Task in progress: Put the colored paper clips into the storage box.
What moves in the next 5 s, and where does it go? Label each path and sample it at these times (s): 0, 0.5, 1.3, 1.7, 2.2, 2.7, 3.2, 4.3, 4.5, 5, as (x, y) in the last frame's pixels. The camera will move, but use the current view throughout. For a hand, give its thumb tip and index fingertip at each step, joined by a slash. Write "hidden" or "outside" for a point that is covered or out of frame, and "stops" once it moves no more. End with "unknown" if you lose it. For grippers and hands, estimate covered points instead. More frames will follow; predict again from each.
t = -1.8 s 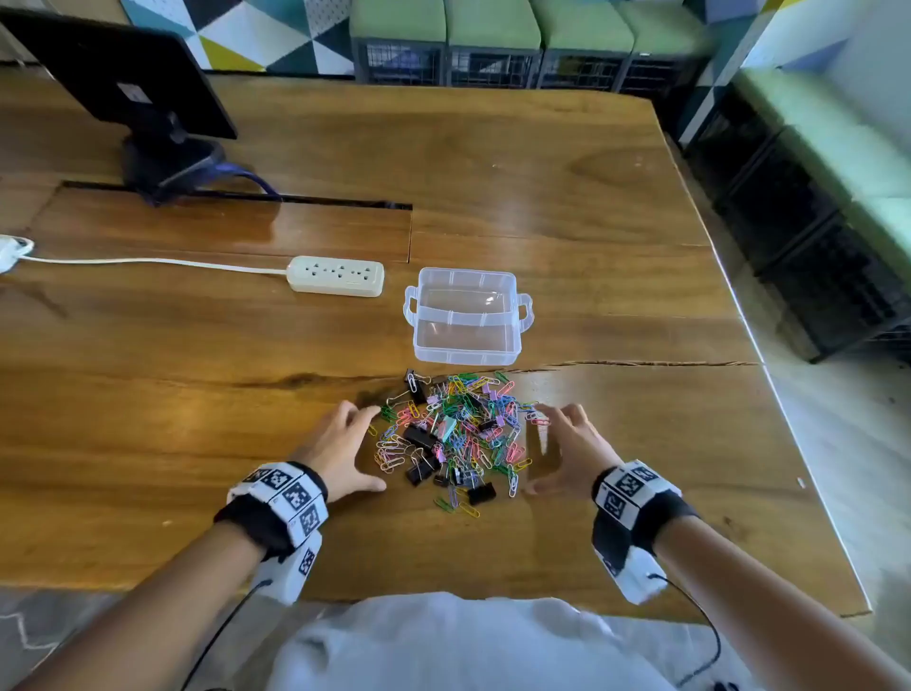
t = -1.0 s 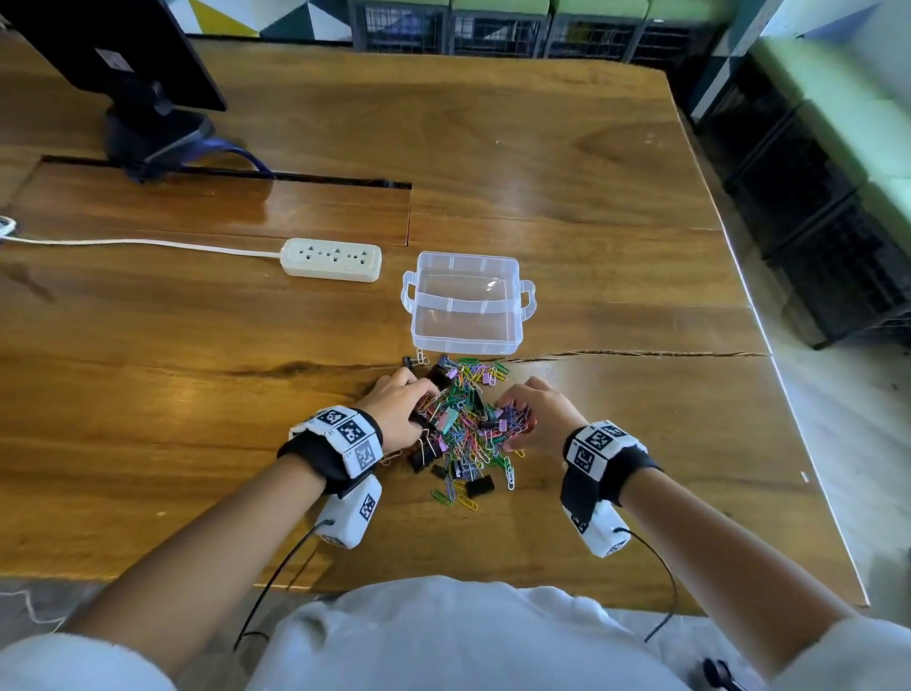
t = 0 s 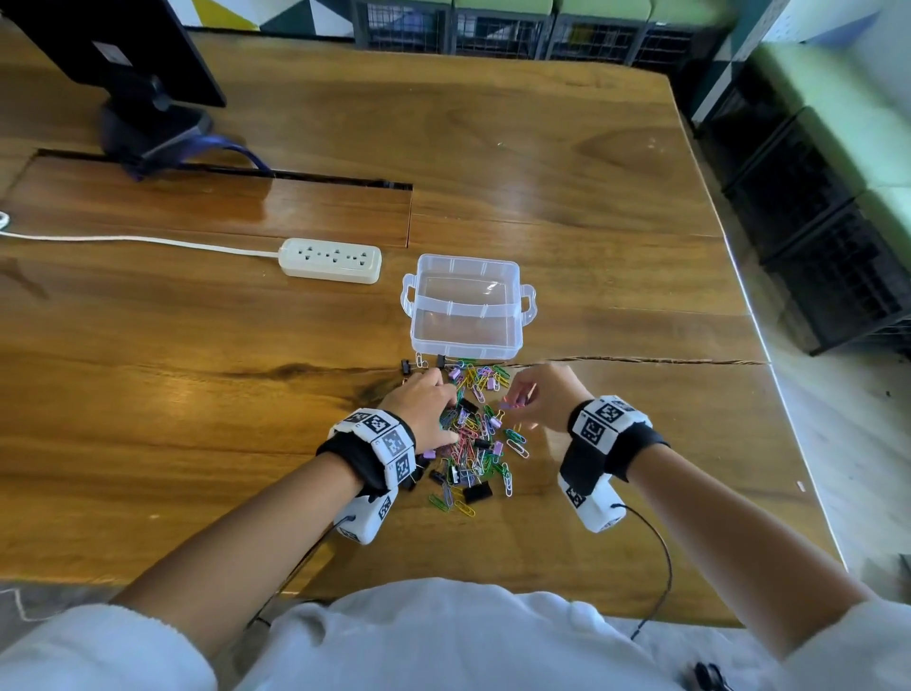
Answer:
left hand: (460, 432)/(454, 399) (453, 417)/(459, 406) (437, 404)/(449, 402) (437, 398)/(447, 390) (438, 324)/(444, 313) (425, 309)/(446, 301) (428, 312)/(449, 311) (408, 394)/(418, 388) (432, 382)/(449, 360) (424, 388)/(420, 393)
right hand: (501, 412)/(512, 408) (506, 322)/(493, 316) (511, 347)/(497, 350) (513, 388)/(497, 384) (501, 328)/(488, 319) (519, 366)/(502, 366) (497, 400)/(495, 361) (511, 396)/(512, 387) (512, 396)/(506, 384) (500, 395)/(496, 384)

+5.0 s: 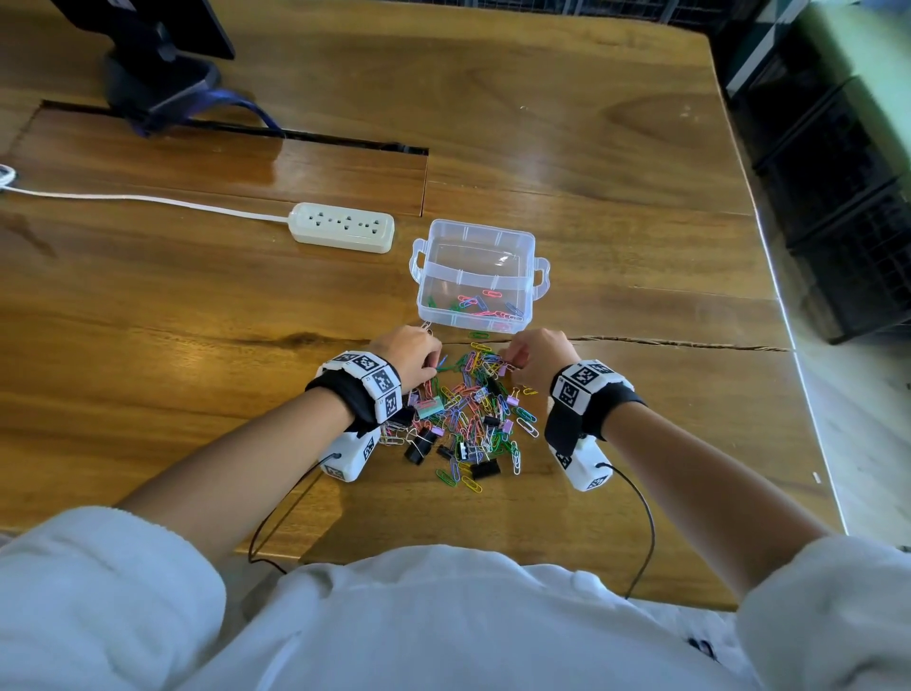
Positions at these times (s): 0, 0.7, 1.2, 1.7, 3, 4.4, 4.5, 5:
pile of colored paper clips: (470, 407) (465, 415) (469, 421) (488, 419) (479, 416) (486, 423) (486, 423) (498, 425)
left hand: (435, 363)/(430, 367) (436, 353)/(420, 333) (452, 376)/(458, 356) (476, 410)/(493, 357) (475, 347)/(490, 338) (470, 406)/(474, 385) (472, 428)/(474, 395) (499, 437)/(490, 391)
right hand: (513, 373)/(508, 361) (475, 383)/(459, 345) (487, 384)/(473, 372) (507, 353)/(504, 347) (540, 355)/(528, 347) (534, 419)/(534, 415) stops

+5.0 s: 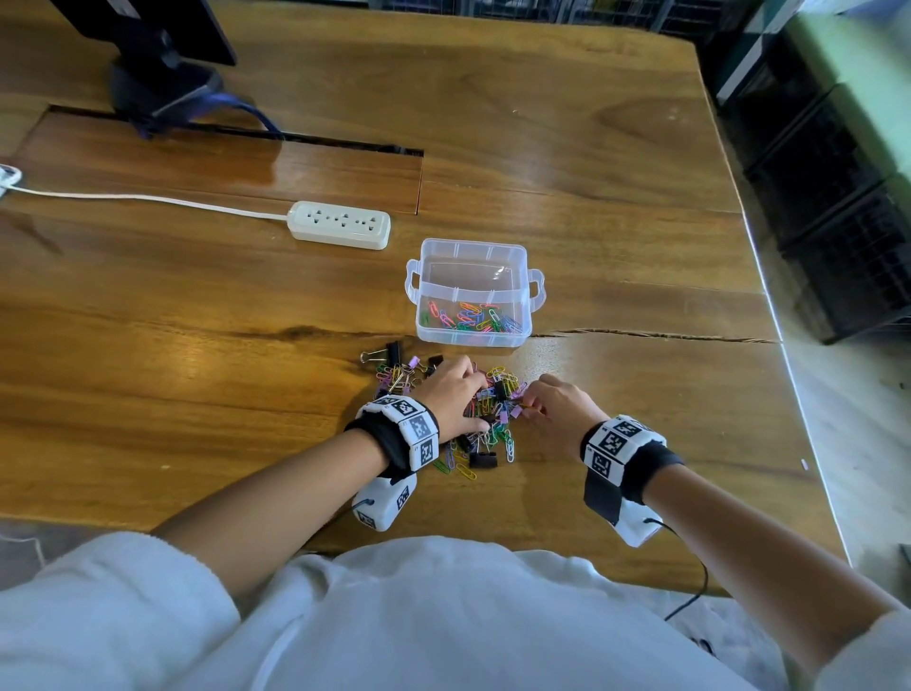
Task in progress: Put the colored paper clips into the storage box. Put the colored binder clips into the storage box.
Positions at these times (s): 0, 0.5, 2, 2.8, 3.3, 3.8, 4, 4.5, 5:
pile of colored paper clips: (491, 413) (483, 412) (469, 416) (462, 418) (462, 418) (462, 418) (462, 418) (438, 426) (441, 418)
large black binder clip: (394, 353) (394, 353) hidden hidden hidden hidden hidden (387, 351) (374, 350)
large black binder clip: hidden hidden hidden hidden (394, 406) (394, 406) (389, 397) (382, 403) (353, 383)
left hand: (493, 425)/(484, 382) (465, 405)/(467, 389) (469, 317)/(470, 314) (429, 296)/(457, 294) (426, 376)/(433, 367) (396, 388)/(412, 373) (398, 404)/(409, 382) (400, 420)/(397, 381) (358, 393)/(366, 372)
right hand: (526, 405)/(524, 400) (532, 383)/(532, 383) (501, 397)/(502, 362) (513, 375)/(506, 374) (514, 310)/(511, 306) (510, 312)/(484, 307) (489, 330)/(468, 325) (437, 384)/(408, 368) (489, 385)/(475, 375)

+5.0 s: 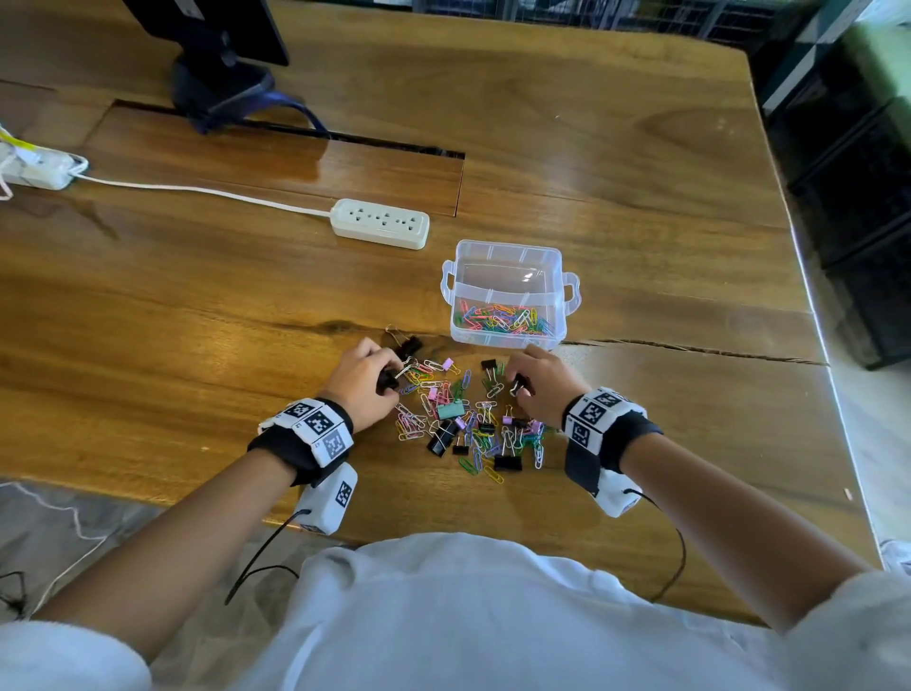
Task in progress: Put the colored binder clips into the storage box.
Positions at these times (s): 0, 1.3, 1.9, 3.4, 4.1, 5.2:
pile of colored paper clips: (471, 419) (475, 425) (464, 419) (478, 420) (514, 427) (514, 427)
large black binder clip: (387, 379) hidden hidden (370, 392) stops
left hand: (391, 389)/(400, 369) (420, 410)/(428, 386) (419, 403)/(424, 389) (480, 303)/(483, 297) (476, 299)/(491, 288) (460, 384)/(468, 379)
right hand: (520, 389)/(507, 378) (511, 424)/(505, 414) (459, 468)/(469, 385) (496, 431)/(484, 431) (516, 385)/(506, 383) (547, 349)/(524, 349)

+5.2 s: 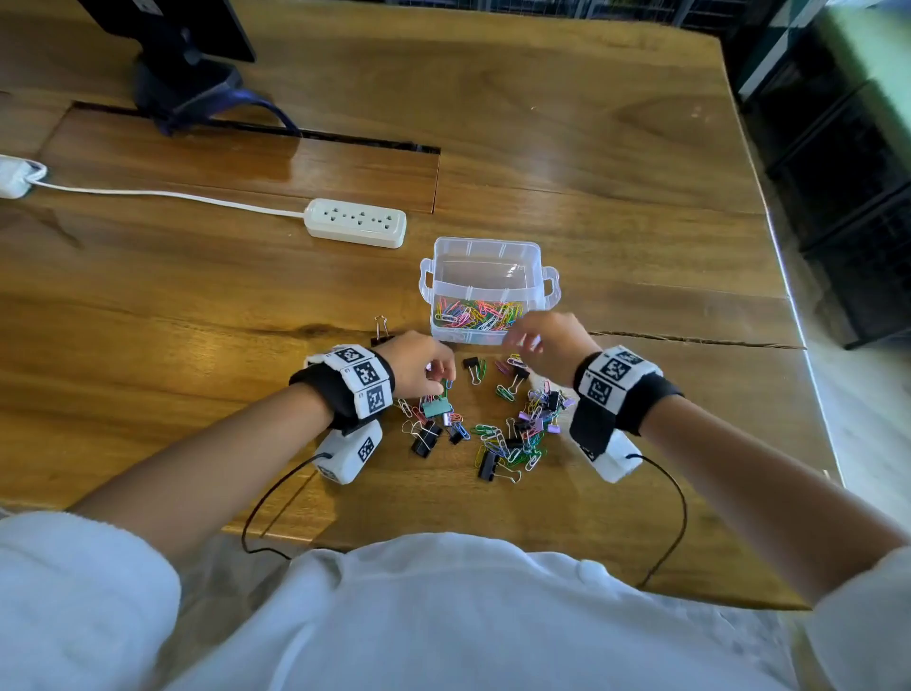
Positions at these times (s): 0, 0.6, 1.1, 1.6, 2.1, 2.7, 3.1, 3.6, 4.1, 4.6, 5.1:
pile of colored paper clips: (498, 425) (487, 429) (476, 423) (471, 421) (477, 422) (514, 401) (519, 458) (527, 434) stops
teal binder clip: (437, 406) (430, 414) (390, 434) stops
large black binder clip: (426, 439) (418, 447) (385, 464) stops
medium black binder clip: (488, 464) (488, 464) (488, 464) (488, 464) (488, 464) (489, 463) (486, 456) (485, 444) stops
left hand: (441, 385)/(450, 379) (432, 430)/(442, 409) (398, 446)/(405, 426) (404, 415)/(422, 383) (431, 417)/(455, 369) (439, 412)/(450, 406) (436, 392)/(440, 403) (430, 405)/(442, 403) (433, 395)/(441, 399) (452, 389)/(454, 385) (478, 295)/(480, 289)
right hand: (527, 345)/(505, 347) (498, 475)/(469, 414) (503, 457)/(480, 422) (496, 447)/(479, 423) (488, 445)/(465, 407) (501, 452)/(479, 439) (494, 451)/(489, 438) (501, 416)/(501, 406) (521, 302)/(519, 295) (558, 319)/(531, 318) (543, 405)/(525, 384)

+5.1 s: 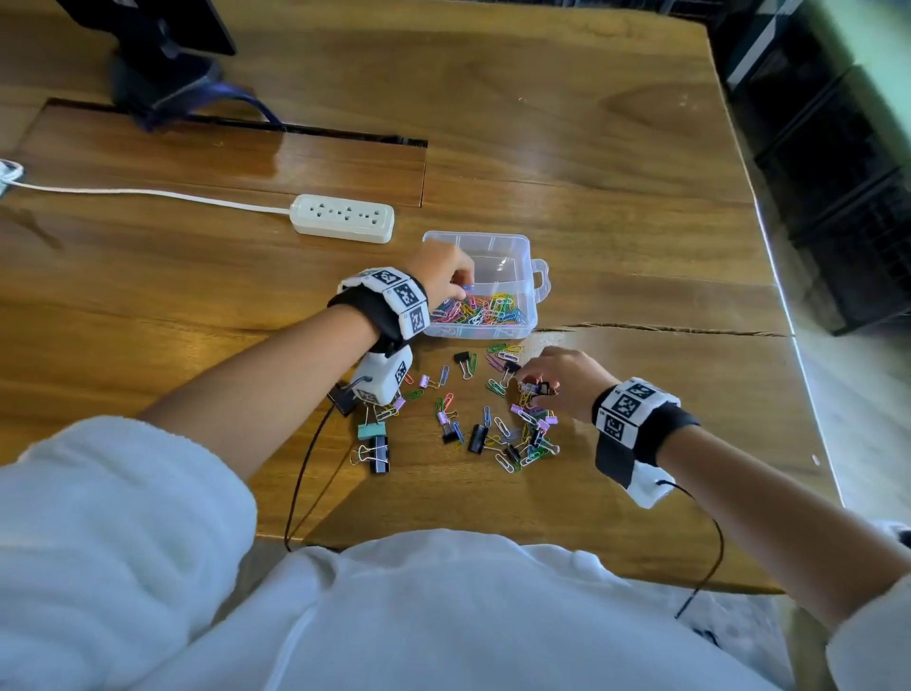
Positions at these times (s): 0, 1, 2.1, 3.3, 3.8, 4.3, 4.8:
left hand: (467, 289)/(469, 283) (474, 387)/(475, 382) (484, 388)/(488, 378) (484, 375)/(486, 372) (493, 377)/(502, 366) (483, 377)/(482, 369) (456, 304)/(458, 303)
right hand: (534, 397)/(516, 377) (540, 368)/(536, 370) (550, 372)/(546, 372) (546, 393)/(547, 385) (551, 391)/(546, 393) (544, 397)/(547, 389) (530, 340)/(531, 339)

